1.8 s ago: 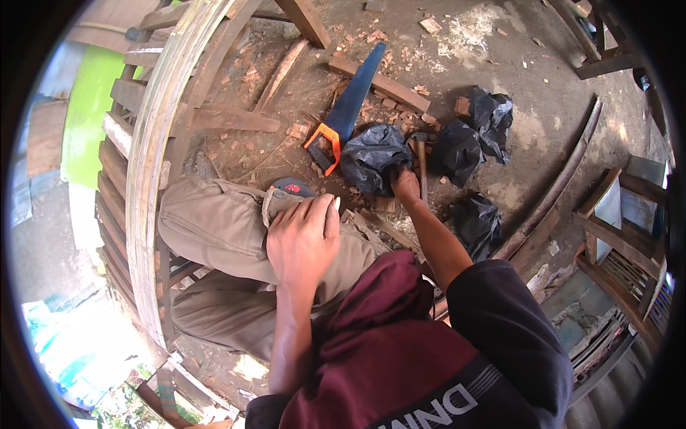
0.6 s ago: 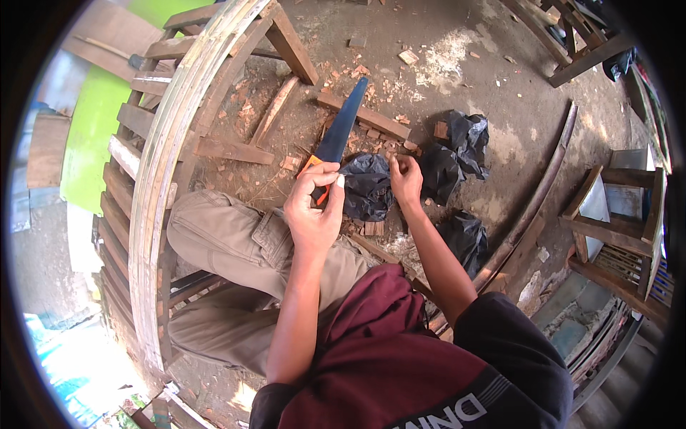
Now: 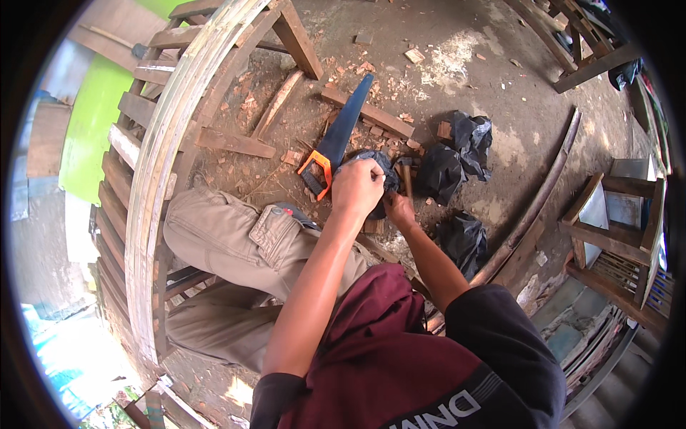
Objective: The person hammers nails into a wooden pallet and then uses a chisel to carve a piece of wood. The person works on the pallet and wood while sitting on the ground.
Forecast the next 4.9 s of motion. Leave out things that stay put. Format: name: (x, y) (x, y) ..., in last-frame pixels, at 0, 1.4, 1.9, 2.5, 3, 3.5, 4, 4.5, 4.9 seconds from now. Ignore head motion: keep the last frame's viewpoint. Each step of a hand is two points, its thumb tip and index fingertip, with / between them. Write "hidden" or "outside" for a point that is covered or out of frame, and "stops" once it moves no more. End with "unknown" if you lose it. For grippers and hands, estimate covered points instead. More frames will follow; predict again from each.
claw hammer with wooden handle: (407, 180) (407, 180) (407, 180) (394, 183) (266, 60) (148, 155) (106, 161) (109, 181) (82, 196)
black plastic bag: (377, 182) (366, 180) (367, 180) (326, 204) hidden hidden hidden hidden hidden
small metal nail: hidden hidden hidden (378, 148) (137, 173) (149, 163) (150, 162) stops
left hand: (378, 176)/(375, 174) (369, 188)/(362, 178) (369, 176)/(367, 180) (377, 147)/(370, 137) (137, 170)/(138, 167) (149, 163)/(149, 162) stops
right hand: (384, 200)/(385, 196) (380, 182)/(380, 189) (387, 168)/(379, 174) (394, 189)/(401, 194) (335, 83)/(321, 90) (239, 159)/(240, 169) (191, 165)/(199, 174) (192, 191)/(202, 196) (164, 186)/(174, 179)

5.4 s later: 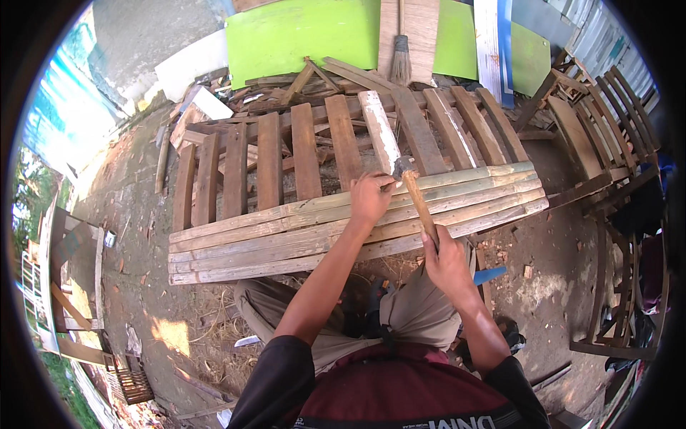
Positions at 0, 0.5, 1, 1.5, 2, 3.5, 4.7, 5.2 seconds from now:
claw hammer with wooden handle: (418, 201) (421, 197) (419, 205) (426, 193) (425, 191) (454, 175) (477, 150) (473, 161)
left hand: (398, 185)/(395, 180) (400, 185)/(396, 179) (397, 185)/(396, 180) (400, 185)/(399, 180) (399, 185)/(398, 181) (383, 230)/(363, 202) (386, 230)/(365, 202) unknown
right hand: (426, 237)/(433, 233) (429, 236)/(436, 231) (430, 240)/(439, 236) (433, 225)/(440, 226) (433, 226)/(441, 228) (454, 221)/(438, 213) (475, 209)/(450, 218) (467, 212)/(449, 228)

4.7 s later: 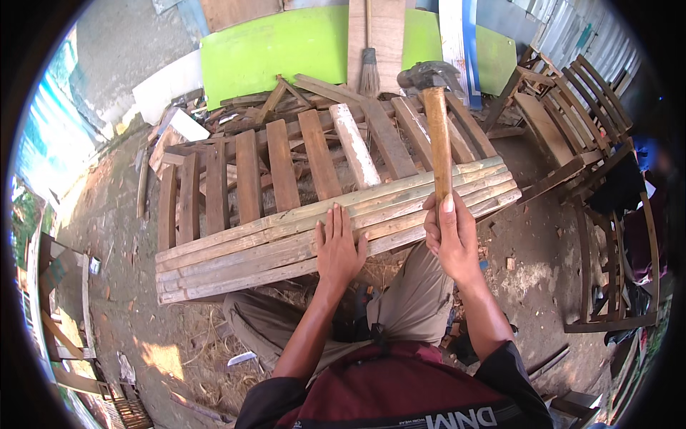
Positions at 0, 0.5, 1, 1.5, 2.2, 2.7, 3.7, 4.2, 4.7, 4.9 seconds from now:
claw hammer with wooden handle: (439, 145) (439, 156) (405, 180) (397, 193) (461, 154) (444, 158) (370, 142) (379, 149) (398, 173) (404, 166)
right hand: (445, 200)/(423, 213) (439, 205)/(423, 223) (420, 231)/(406, 247) (414, 235)/(408, 255) (450, 208)/(432, 226) (445, 212)/(425, 228) (398, 153)/(407, 173) (403, 149)/(415, 167) (422, 167)/(427, 190) (430, 177)/(429, 198)

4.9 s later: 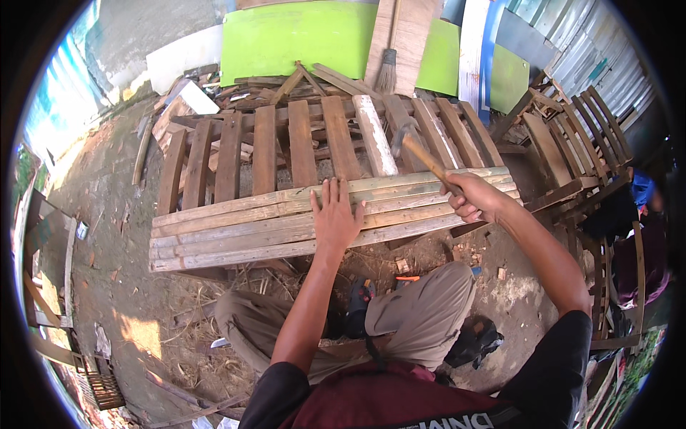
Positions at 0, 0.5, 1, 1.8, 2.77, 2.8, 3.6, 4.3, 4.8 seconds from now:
claw hammer with wooden handle: (426, 159) (425, 180) (421, 188) (433, 163) (423, 202) (428, 196) (481, 195) (485, 259) (463, 318)
right hand: (449, 172)/(444, 192) (447, 194)/(440, 213) (428, 224)/(428, 236) (436, 213)/(429, 227) (444, 221)/(436, 238) (443, 219)/(434, 239) (456, 224)/(446, 236) (474, 293)/(459, 306) (452, 331)/(445, 340)

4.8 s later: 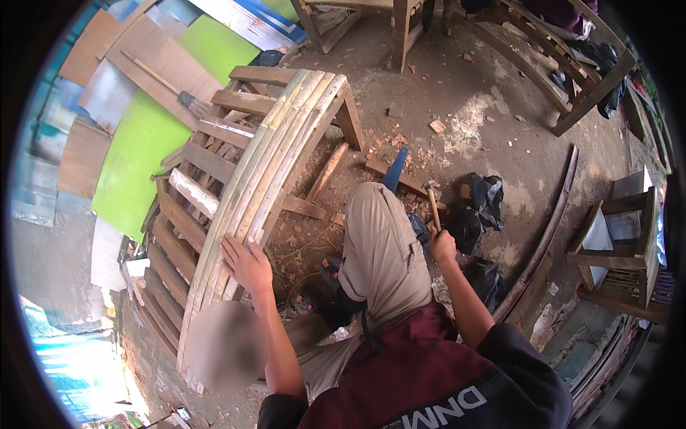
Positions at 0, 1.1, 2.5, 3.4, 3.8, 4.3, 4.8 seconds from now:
left hand: (252, 237)/(228, 233) (348, 299)/(351, 293) (347, 407)/(355, 405) (291, 421)/(288, 416) (312, 428)/(300, 417) outside outside
right hand: (433, 228)/(439, 238) (424, 234)/(428, 232) (295, 412)/(294, 409) (293, 422)/(281, 424) (262, 414)/(272, 406) (231, 372)/(246, 369) (239, 397)/(224, 376)

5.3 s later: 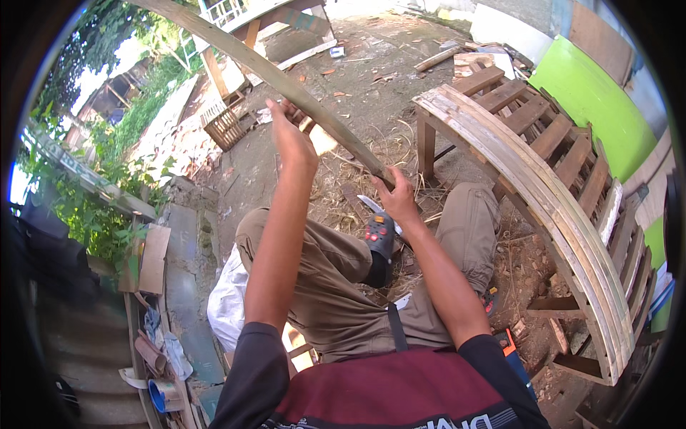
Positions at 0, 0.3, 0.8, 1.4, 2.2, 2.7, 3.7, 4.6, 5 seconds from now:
long bamboo strip: (295, 94) (253, 128) (269, 128) (266, 136) (274, 143) (283, 135) (252, 199) (262, 195) (264, 193)
machete with wooden handle: (388, 218) (388, 218) (393, 225) (377, 224) (372, 219) (366, 202) (318, 211) (367, 228) (373, 240)
left hand: (272, 98)/(299, 96) (238, 117)/(258, 121) (267, 124)/(281, 133) (260, 130)/(274, 136) (269, 133)/(280, 137) (290, 137)/(298, 139) (264, 199)/(261, 197) (259, 197)/(259, 196) (266, 194)/(265, 192)
right hand: (373, 179)/(382, 170) (346, 215)/(356, 203) (408, 253)/(418, 238) (381, 246)/(392, 252) (367, 239)/(375, 251) (360, 224)/(365, 231) (329, 242)/(340, 239) (370, 256)/(378, 255) (382, 268)/(391, 268)

